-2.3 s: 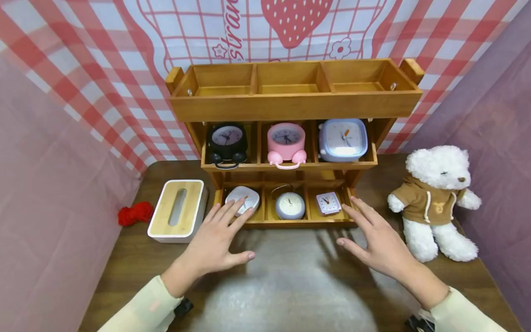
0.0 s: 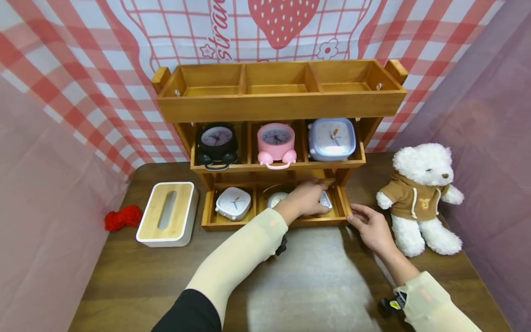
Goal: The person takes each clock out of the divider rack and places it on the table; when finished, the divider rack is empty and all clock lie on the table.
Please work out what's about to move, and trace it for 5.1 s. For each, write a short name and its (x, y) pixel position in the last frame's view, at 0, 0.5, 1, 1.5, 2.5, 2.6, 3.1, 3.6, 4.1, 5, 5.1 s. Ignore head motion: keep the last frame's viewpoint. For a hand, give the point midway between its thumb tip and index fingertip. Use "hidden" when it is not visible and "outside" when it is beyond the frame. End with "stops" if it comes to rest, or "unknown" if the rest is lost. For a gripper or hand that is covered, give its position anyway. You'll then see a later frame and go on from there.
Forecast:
small square lilac clock: (324, 200) (324, 201) (325, 200) (315, 200) (225, 258) (217, 261) (205, 268) (206, 267) (208, 263) stops
left hand: (327, 198) (324, 203) (325, 200) (318, 201) (233, 255) (227, 259) (215, 264) (216, 262) (223, 239) (236, 200) (237, 200)

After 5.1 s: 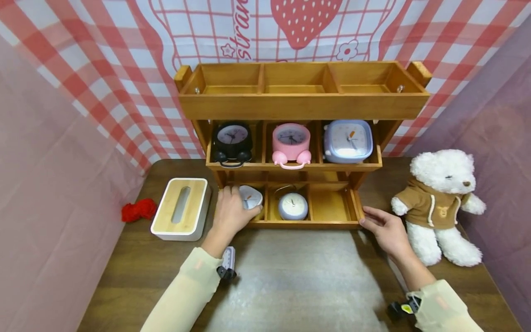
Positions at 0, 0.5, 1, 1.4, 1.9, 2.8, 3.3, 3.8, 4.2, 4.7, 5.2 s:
white rounded-square clock: (248, 198) (249, 198) (250, 199) (250, 197) (252, 204) (264, 258) stops
left hand: (249, 199) (249, 199) (248, 196) (249, 196) (253, 203) (268, 256) (269, 259) (268, 259) (271, 239) (285, 206) (295, 201)

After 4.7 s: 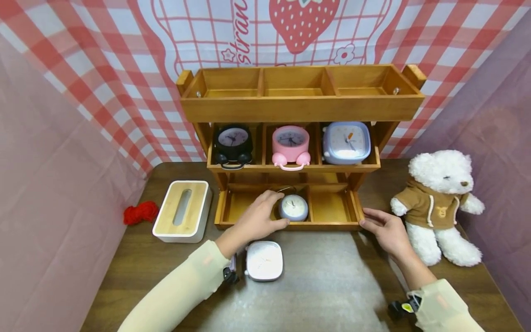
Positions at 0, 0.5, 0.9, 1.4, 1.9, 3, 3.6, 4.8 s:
round grey clock with ring handle: (294, 207) (294, 208) (295, 207) (296, 207) (297, 207) (293, 207) (298, 207) (320, 268)
left hand: (285, 207) (295, 203) (298, 204) (298, 204) (298, 208) (297, 203) (301, 206) (326, 264)

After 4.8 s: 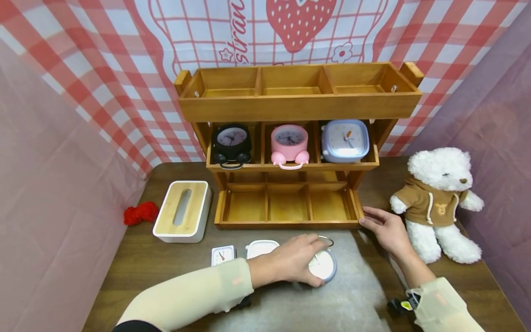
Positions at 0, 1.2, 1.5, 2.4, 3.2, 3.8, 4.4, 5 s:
black twin-bell alarm clock: (232, 143) (232, 143) (232, 143) (232, 143) (232, 142) (234, 143) (233, 147) (217, 193)
left hand: (325, 262) (327, 262) (327, 260) (233, 156) (232, 145) (233, 143) (230, 149) (210, 196)

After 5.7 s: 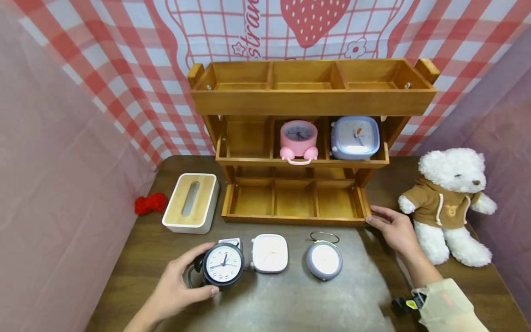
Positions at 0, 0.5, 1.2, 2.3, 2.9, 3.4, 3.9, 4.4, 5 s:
black twin-bell alarm clock: (223, 265) (229, 297) (222, 293) stops
left hand: (217, 266) (224, 295) (218, 292) (267, 167) (296, 150) (299, 141) (301, 136) stops

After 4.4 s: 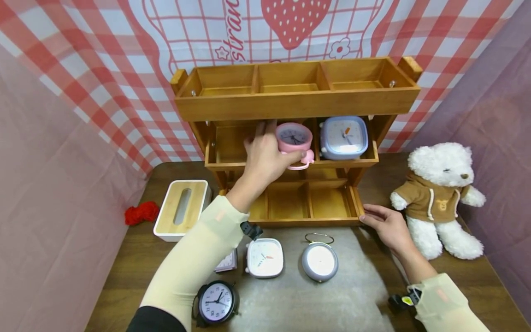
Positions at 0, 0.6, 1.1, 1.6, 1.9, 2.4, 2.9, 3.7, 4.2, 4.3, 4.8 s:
pink twin-bell alarm clock: (294, 141) (292, 144) (286, 162) (266, 221) (260, 253) (264, 297) (267, 305) stops
left hand: (291, 139) (291, 139) (283, 162) (264, 220) (259, 253) (262, 294) (265, 303) (267, 301) (270, 254) (275, 238) (309, 168)

